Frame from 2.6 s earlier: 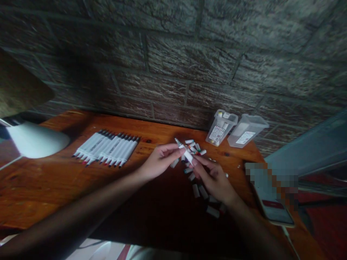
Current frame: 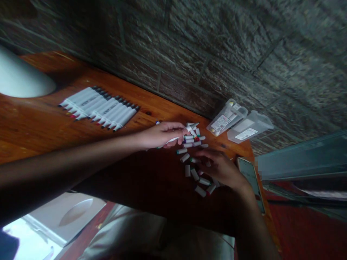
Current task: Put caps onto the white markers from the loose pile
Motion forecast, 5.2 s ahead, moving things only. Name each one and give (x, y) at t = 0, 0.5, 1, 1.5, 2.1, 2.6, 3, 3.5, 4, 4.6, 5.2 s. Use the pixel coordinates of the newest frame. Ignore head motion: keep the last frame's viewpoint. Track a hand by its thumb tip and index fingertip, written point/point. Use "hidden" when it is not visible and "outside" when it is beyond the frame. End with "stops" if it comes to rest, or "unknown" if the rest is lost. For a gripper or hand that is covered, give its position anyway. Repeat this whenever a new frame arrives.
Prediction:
white marker with teal end: (169, 142) (177, 138) (181, 145) (182, 145) (182, 148) (183, 153) (177, 170) (166, 203) (155, 188) (190, 134) (187, 140)
white cap with green end: (194, 160) (204, 147) (215, 138) (211, 139) (206, 141) (204, 144) (199, 144) (193, 145) (204, 142) (214, 159) (221, 136)
left hand: (187, 134)/(182, 142) (190, 140)/(187, 145) (190, 146)/(189, 151) (189, 147)/(190, 150) (188, 151)/(189, 154) (187, 156)/(186, 160) (184, 170)/(189, 172) (187, 176)/(188, 176) (177, 208)/(179, 195) (201, 100)/(204, 112) (194, 144)/(194, 147)
right hand: (197, 165)/(190, 159) (201, 153)/(204, 147) (214, 142)/(220, 133) (211, 142)/(214, 136) (205, 144)/(206, 139) (204, 145)/(204, 140) (188, 158)/(185, 154) (194, 151)/(193, 145) (204, 143)/(204, 138) (214, 154)/(208, 147) (223, 137)/(223, 131)

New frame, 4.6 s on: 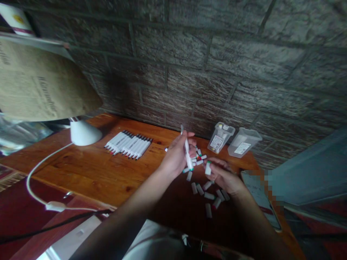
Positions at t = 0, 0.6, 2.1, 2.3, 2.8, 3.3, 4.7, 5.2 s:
white marker with teal end: (187, 152) (189, 157) (174, 156) (176, 151) (185, 157) (184, 156) (197, 181) (182, 147)
white cap with green end: (208, 168) (213, 151) hidden hidden (203, 163) stops
white cap with teal end: (186, 170) hidden (186, 168) (188, 168) (204, 151) (197, 154) (211, 180) (194, 142)
left hand: (190, 130)/(195, 136) (194, 159)/(197, 163) (175, 167)/(172, 167) (181, 158)/(176, 163) (187, 161)/(184, 167) (186, 160)/(184, 164) (196, 183)/(199, 184) (185, 151)/(183, 153)
right hand: (209, 165)/(206, 161) (216, 151)/(217, 146) (186, 170)/(182, 170) (189, 169)/(185, 167) (207, 155)/(207, 150) (203, 159)/(202, 154) (230, 150)/(208, 165) (220, 152)/(217, 159)

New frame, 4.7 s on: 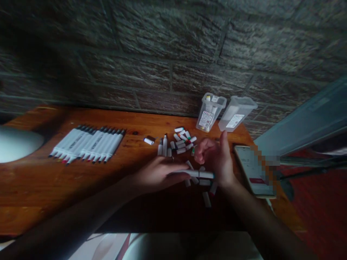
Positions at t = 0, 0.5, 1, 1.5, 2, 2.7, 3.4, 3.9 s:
white marker with teal end: (189, 173) (163, 134) (169, 139) (156, 133) (176, 147) (180, 142) (185, 145) (185, 145)
white cap with teal end: (207, 175) (178, 125) (175, 128) (162, 122) (188, 142) (199, 136) (208, 138) (208, 137)
bunch of loose white caps: (192, 160) (192, 160) (190, 161) (182, 162) (187, 164) stops
left hand: (188, 177)/(191, 176) (167, 139)/(166, 141) (170, 139)/(178, 140) (161, 132)/(170, 137) (178, 153)/(180, 151) (172, 149)/(174, 145) (174, 154)/(176, 149) (174, 155)/(176, 151)
right hand: (226, 129)/(199, 154) (214, 133)/(211, 143) (195, 188)/(200, 161) (186, 142)/(193, 123) (191, 139)/(187, 137) (204, 129)/(202, 137) (183, 149)/(180, 144) (181, 150)/(178, 145)

